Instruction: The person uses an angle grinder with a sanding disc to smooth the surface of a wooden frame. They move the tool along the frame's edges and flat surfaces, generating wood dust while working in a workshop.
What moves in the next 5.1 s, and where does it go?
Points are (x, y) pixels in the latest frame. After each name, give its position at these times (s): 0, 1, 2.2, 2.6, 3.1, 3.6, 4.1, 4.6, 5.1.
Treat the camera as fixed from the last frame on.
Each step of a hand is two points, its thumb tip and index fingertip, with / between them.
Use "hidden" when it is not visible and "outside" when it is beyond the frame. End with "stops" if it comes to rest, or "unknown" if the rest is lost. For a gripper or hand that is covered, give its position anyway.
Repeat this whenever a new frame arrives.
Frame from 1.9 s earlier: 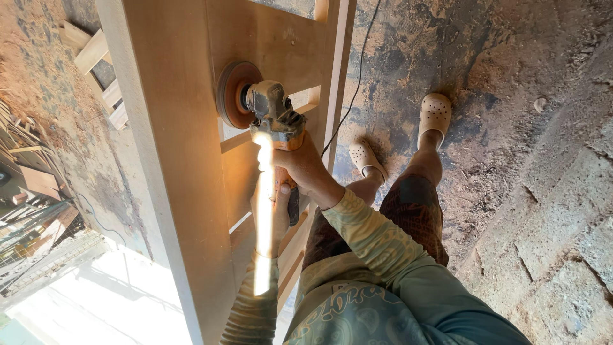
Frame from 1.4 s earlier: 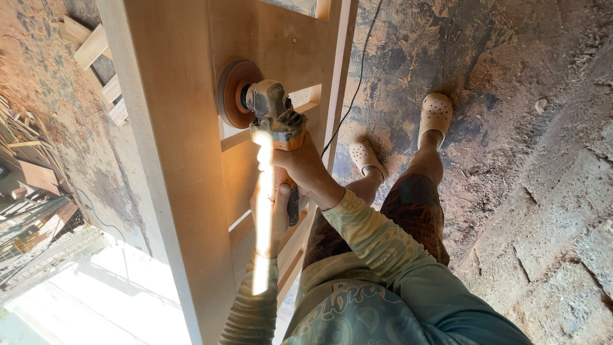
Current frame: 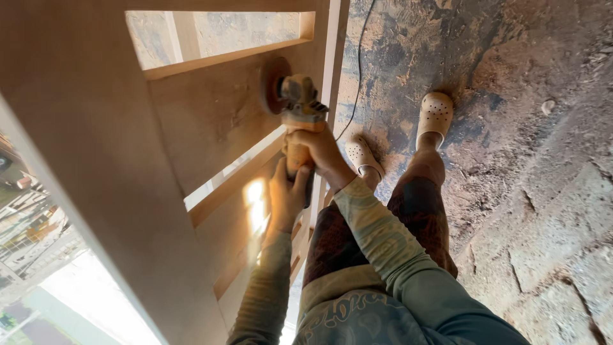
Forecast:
orange angle grinder with sanding disc: (302, 121) (263, 146) (286, 112) (316, 88) (310, 107) (292, 120) (320, 90) (282, 157) (279, 171)
left hand: (306, 166)/(297, 161) (275, 205)/(269, 194) (300, 162)/(292, 153) (320, 133)/(309, 136) (314, 152)/(302, 148) (302, 166)/(293, 159) (325, 130)/(314, 132) (293, 203)/(282, 188) (287, 218)/(281, 206)
right hand: (289, 136)/(286, 124) (244, 180)/(242, 158) (277, 138)/(276, 116) (305, 102)/(303, 96) (300, 122)/(297, 116) (283, 143)/(278, 124) (313, 102)/(309, 93) (271, 180)/(270, 163) (265, 197)/(266, 178)

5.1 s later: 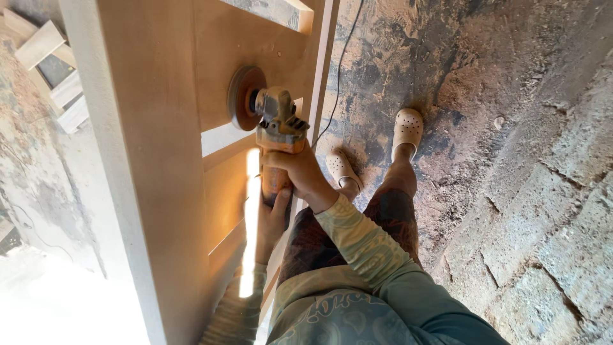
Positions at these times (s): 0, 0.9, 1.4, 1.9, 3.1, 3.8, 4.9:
orange angle grinder with sanding disc: (280, 137) (274, 136) (314, 109) (325, 78) (322, 87) (324, 104) (324, 73)
left hand: (286, 188)/(278, 180) (282, 187)/(274, 176) (318, 143)/(307, 143) (327, 110)/(317, 114) (325, 121)/(314, 125) (325, 134)/(314, 136) (328, 105)/(317, 108)
right hand: (267, 160)/(268, 140) (262, 159)/(262, 136) (307, 120)/(302, 111) (317, 87)/(316, 85) (314, 97)/(312, 94) (316, 111)/(311, 105) (318, 84)/(315, 79)

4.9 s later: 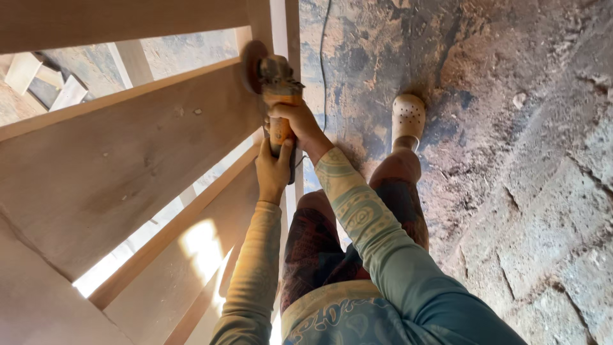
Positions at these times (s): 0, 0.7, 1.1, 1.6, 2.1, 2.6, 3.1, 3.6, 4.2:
orange angle grinder with sanding disc: (281, 99) (231, 149) (269, 146) (316, 179) (251, 240) (186, 206) outside (263, 1) outside
left hand: (289, 139)/(280, 139) (252, 198)/(242, 182) (281, 189)/(269, 182) (323, 260)/(309, 245) outside/(266, 307) (214, 325)/(216, 255) (206, 122)/(211, 124) (271, 62)/(272, 84) (225, 48)/(233, 64)
right hand: (274, 113)/(272, 106) (225, 174)/(222, 150) (259, 159)/(254, 151) (301, 193)/(298, 180) (236, 226)/(244, 204) (177, 201)/(179, 175) outside/(151, 14) outside outside

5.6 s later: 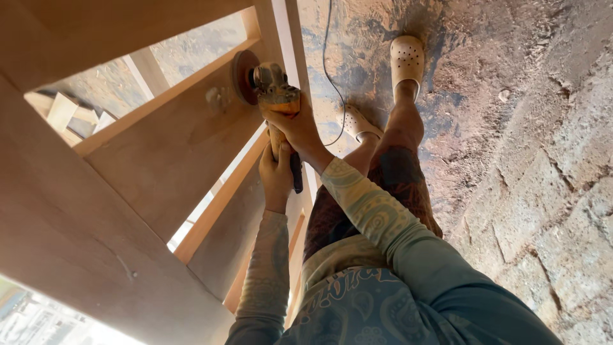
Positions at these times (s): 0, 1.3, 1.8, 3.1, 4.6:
orange angle grinder with sanding disc: (278, 105) (260, 131) (251, 129) (289, 84) (237, 227)
left hand: (286, 142)/(288, 145) (272, 173)/(273, 166) (265, 175)/(268, 169) (297, 121)/(296, 124) (254, 264)/(255, 242)
right hand: (267, 115)/(279, 100) (248, 150)/(264, 120) (238, 152)/(255, 119) (279, 93)/(289, 75) (219, 256)/(236, 225)

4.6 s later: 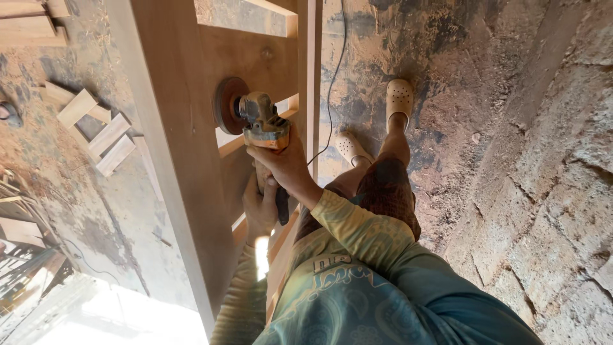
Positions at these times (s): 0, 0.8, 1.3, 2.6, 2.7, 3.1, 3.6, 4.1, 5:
orange angle grinder with sanding disc: (266, 137) (272, 112) (260, 92) (247, 102) (259, 105) (265, 124) (259, 141) (286, 111) (289, 75)
left hand: (272, 175)/(271, 170) (275, 149)/(274, 154) (267, 136)/(268, 141) (260, 148)/(261, 145) (266, 146)/(266, 142) (270, 167)/(266, 159) (267, 183)/(262, 171) (286, 149)/(286, 149) (289, 111)/(291, 114)
right hand: (251, 148)/(268, 131) (255, 117)/(270, 103) (245, 104)/(262, 89) (232, 117)/(253, 91) (239, 112)/(261, 88) (245, 135)/(263, 117) (241, 155)/(261, 130) (272, 120)/(287, 106) (278, 77)/(296, 64)

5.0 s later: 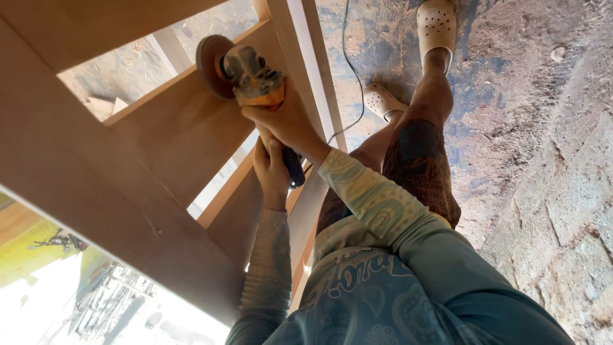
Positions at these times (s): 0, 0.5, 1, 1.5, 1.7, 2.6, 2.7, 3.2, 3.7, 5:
orange angle grinder with sanding disc: (261, 96) (288, 77) (258, 151) (260, 170) (285, 131) (349, 142) (350, 148) (377, 190) (374, 300) (305, 194)
left hand: (272, 138)/(280, 132) (297, 111)/(302, 111) (274, 188)/(274, 172) (275, 205)/(278, 191) (297, 167)/(297, 159) (378, 204)/(364, 173) (385, 215)/(371, 175) (434, 250)/(422, 193) (444, 337)/(434, 266) (429, 235)/(439, 166)
right hand: (245, 111)/(264, 81) (276, 86)/(289, 67) (242, 172)/(257, 139) (248, 191)/(265, 156) (276, 145)/(290, 122) (333, 151)/(328, 145) (339, 158)/(332, 151) (378, 195)/(369, 177) (366, 293)/(363, 276) (291, 190)/(306, 172)

